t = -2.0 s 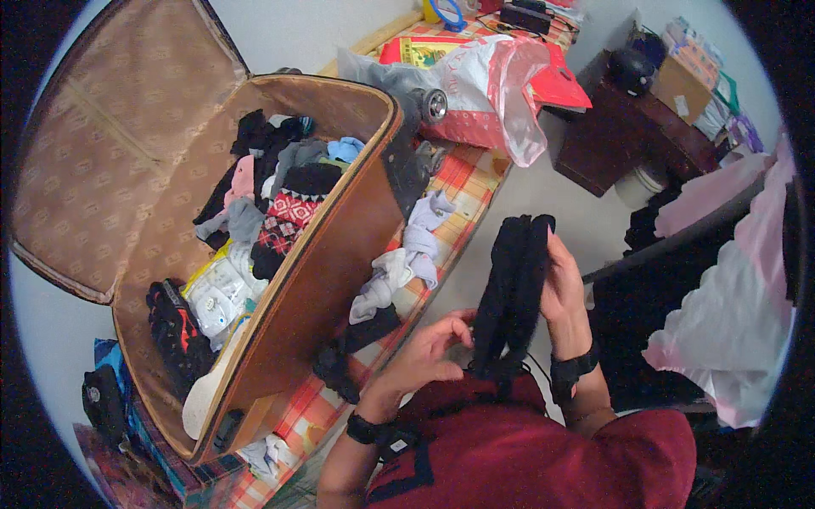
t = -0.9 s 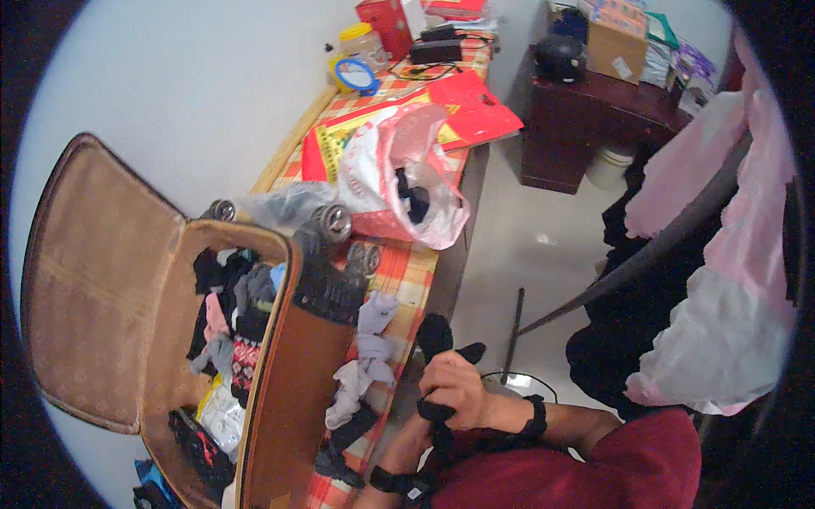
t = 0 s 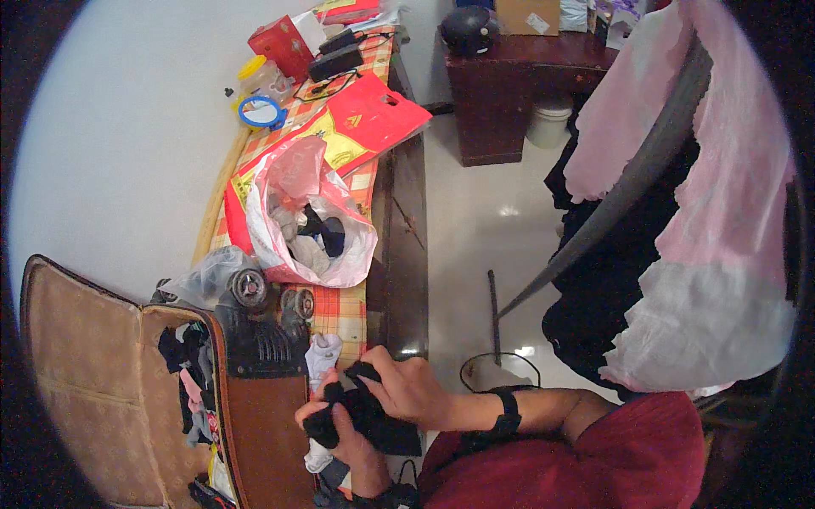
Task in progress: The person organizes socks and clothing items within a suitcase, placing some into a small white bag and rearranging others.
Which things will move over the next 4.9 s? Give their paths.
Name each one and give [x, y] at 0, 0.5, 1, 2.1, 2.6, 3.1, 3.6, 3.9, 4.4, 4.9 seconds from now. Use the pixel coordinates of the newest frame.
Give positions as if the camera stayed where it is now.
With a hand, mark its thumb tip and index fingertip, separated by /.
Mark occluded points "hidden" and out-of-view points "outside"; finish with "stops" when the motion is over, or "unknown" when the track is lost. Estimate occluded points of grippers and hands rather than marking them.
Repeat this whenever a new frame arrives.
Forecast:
pair of black socks: [360, 414] [380, 406] [403, 389] [399, 383] [386, 392] [381, 403] [394, 419] [380, 430] [394, 443] [402, 446]
left hand: [341, 398]/[326, 395] [397, 410]/[368, 375] [425, 395]/[418, 374] [386, 370]/[378, 345] [363, 377]/[380, 361] [395, 420]/[392, 414] [391, 435]/[375, 437] [368, 430]/[350, 425] [378, 445]/[378, 433] [405, 447]/[393, 435]
right hand: [364, 384]/[364, 360] [371, 404]/[362, 390] [401, 390]/[379, 378] [405, 389]/[401, 381] [397, 401]/[401, 398] [403, 411]/[402, 396] [411, 430]/[399, 406] [388, 437]/[397, 422] [399, 430]/[406, 420] [391, 429]/[406, 424]

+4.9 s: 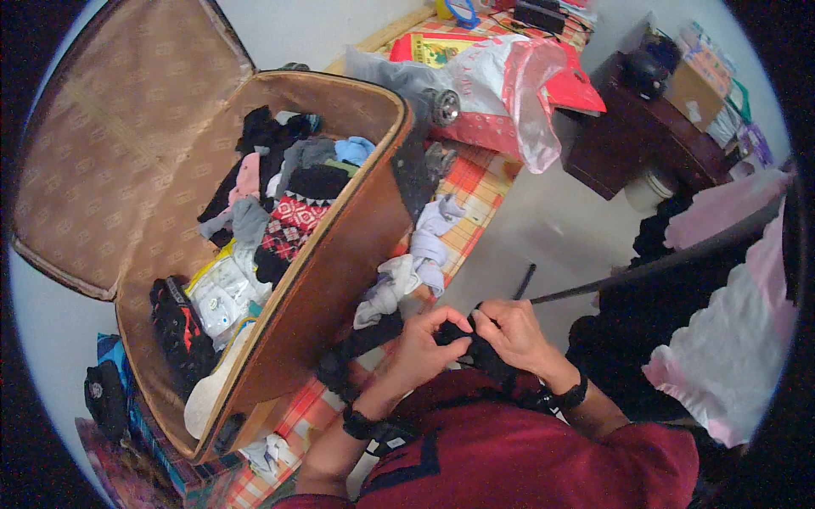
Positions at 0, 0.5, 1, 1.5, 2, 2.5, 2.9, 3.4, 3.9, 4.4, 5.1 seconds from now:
pair of black socks: [469, 344] [478, 322] [504, 346] [508, 335] [496, 327] [473, 325] [497, 279] [525, 129] [483, 101] [477, 105] [489, 101]
white and pink plastic bag: [503, 99] [503, 99] [503, 99] [503, 99] [503, 99] [503, 99] [503, 99] [511, 89] [486, 104] [480, 106] [487, 127]
left hand: [467, 347]/[465, 328] [476, 326]/[472, 297] [492, 321]/[490, 307] [507, 328]/[496, 309] [491, 319]/[475, 302] [471, 323]/[462, 297] [493, 263]/[476, 238] [531, 163]/[502, 132] [475, 151]/[458, 98] [474, 146]/[443, 95] [499, 169]/[481, 127]
right hand: [478, 319]/[488, 323] [481, 339]/[487, 316] [509, 315]/[506, 319] [515, 319]/[504, 309] [509, 320]/[504, 300] [498, 317]/[488, 300] [496, 296]/[494, 242] [528, 124]/[529, 91] [484, 78]/[493, 64] [501, 81]/[495, 68] [509, 109]/[505, 87]

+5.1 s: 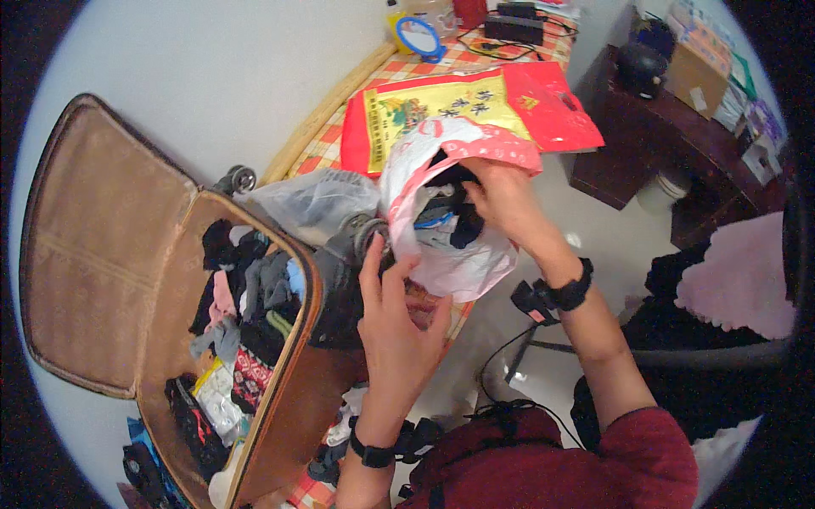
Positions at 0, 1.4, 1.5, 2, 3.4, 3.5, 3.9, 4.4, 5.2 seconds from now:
white and pink plastic bag: [448, 210] [308, 319] [308, 319] [308, 319] [451, 206] [450, 206] [448, 208] [452, 215] [447, 205]
navy, blue and gray socks: [455, 223] hidden hidden hidden [469, 212] [468, 212] [461, 215] [443, 230] [433, 211]
left hand: [445, 301]/[415, 258] [241, 485]/[220, 466] [241, 483]/[219, 464] [236, 463]/[225, 446] [231, 445]/[229, 436] stops
right hand: [470, 187]/[462, 158] [216, 296]/[213, 282] [221, 295]/[218, 280] [350, 227]/[359, 219] [480, 202]/[472, 194] [480, 201]/[471, 193] [480, 216]/[469, 202] [456, 252]/[454, 213] [442, 210]/[443, 203]

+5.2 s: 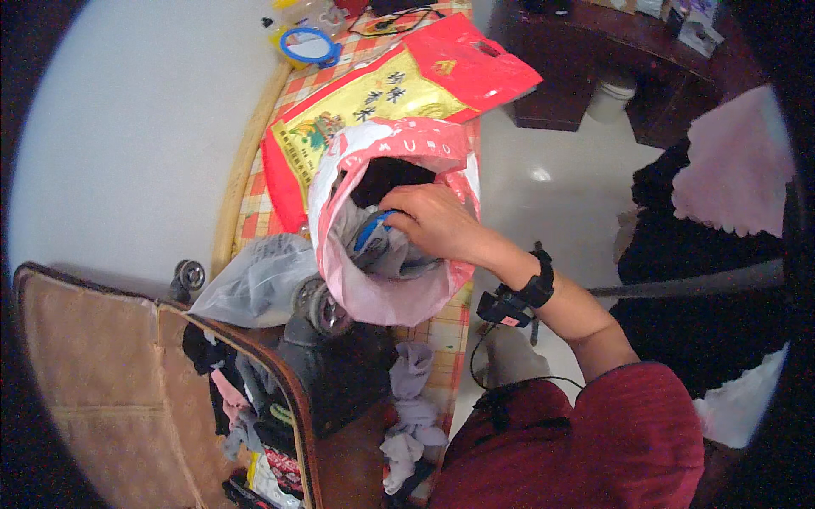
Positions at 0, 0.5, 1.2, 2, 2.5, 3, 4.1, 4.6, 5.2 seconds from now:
white and pink plastic bag: [392, 219] [393, 210] [381, 254] stops
gray socks with lettering: [259, 382] [259, 382] [243, 399] [186, 377] [257, 410] stops
white socks with red logo: [255, 389] [255, 389] [255, 389] [255, 389] [257, 395] [235, 390] [233, 393] [248, 401] [234, 372]
pink socks: [229, 396] [229, 396] [229, 396] [229, 396] [229, 396] [211, 399] stops
right hand: [389, 227]/[388, 217] [426, 254]/[406, 239] [234, 392]/[221, 381] [186, 352]/[183, 348] [262, 367]/[257, 373] [239, 364]/[229, 374] [250, 361]/[231, 366] [261, 361]/[251, 369] [264, 348]/[229, 329]

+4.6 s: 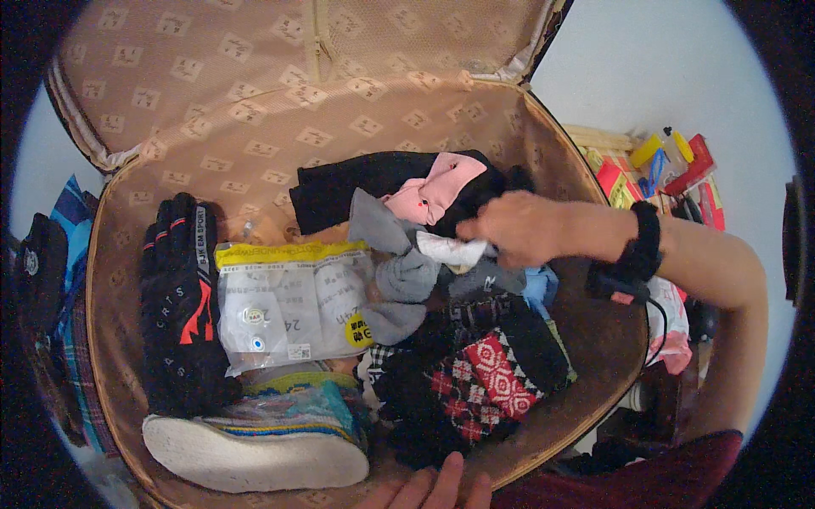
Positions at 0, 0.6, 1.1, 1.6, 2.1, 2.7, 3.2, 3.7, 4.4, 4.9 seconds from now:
white socks with red logo: [451, 251] [454, 209] [461, 213] [461, 213] [461, 213] [461, 213] [461, 213] hidden hidden hidden
bunch of white and lavender socks: hidden hidden hidden [563, 445] [470, 435] [487, 427] [622, 222] [510, 297] stops
dark gray socks: hidden hidden hidden hidden [402, 500] [390, 451] outside [317, 373] [421, 183] [379, 243]
light gray socks with yellow patch: hidden hidden hidden hidden hidden hidden [196, 479] [196, 479] [196, 479] [188, 439]
left hand: [473, 497]/[484, 471] [456, 493]/[466, 472] [443, 490]/[439, 470] outside outside [360, 477]/[373, 460] outside [313, 480]/[245, 392] outside [213, 463]/[168, 432]
right hand: [497, 252]/[463, 231] [488, 240]/[468, 178] [511, 265]/[495, 251] [585, 302]/[586, 274] [528, 454]/[486, 445] [521, 434]/[512, 429] [649, 215]/[645, 157] [448, 407]/[358, 288] [481, 206]/[445, 189] [439, 447]/[347, 436]

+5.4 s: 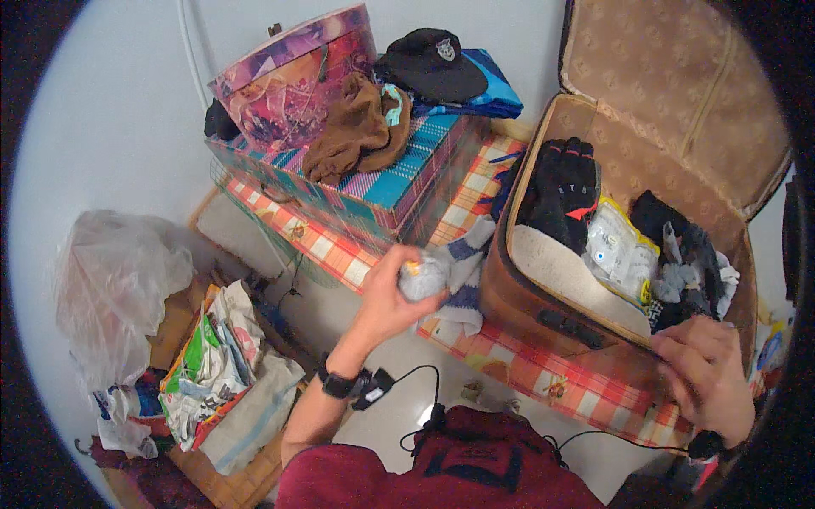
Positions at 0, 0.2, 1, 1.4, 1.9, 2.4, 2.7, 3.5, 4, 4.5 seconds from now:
light gray socks with yellow patch: [424, 276] [462, 341] [713, 248] [713, 237] [733, 250] stops
brown fabric garment: [357, 127] [357, 127] [357, 127] [357, 127] [358, 92] [627, 174] [707, 241] [740, 220] [673, 159] [624, 230]
left hand: [441, 298]/[424, 264] [489, 385]/[448, 318] [360, 190]/[342, 152] [387, 163]/[353, 117] [325, 103]/[327, 84] [591, 122]/[613, 107] [669, 181]/[697, 182] [708, 155]/[715, 155] [637, 161]/[642, 157] [586, 230]/[587, 223]
right hand: [668, 383]/[664, 346] [619, 409]/[620, 329] [715, 273]/[716, 233] [727, 280]/[725, 242] [745, 274]/[745, 229] [663, 249]/[682, 99] [717, 257]/[721, 229] [755, 262]/[763, 217] [691, 205]/[689, 177] [648, 304]/[626, 276]

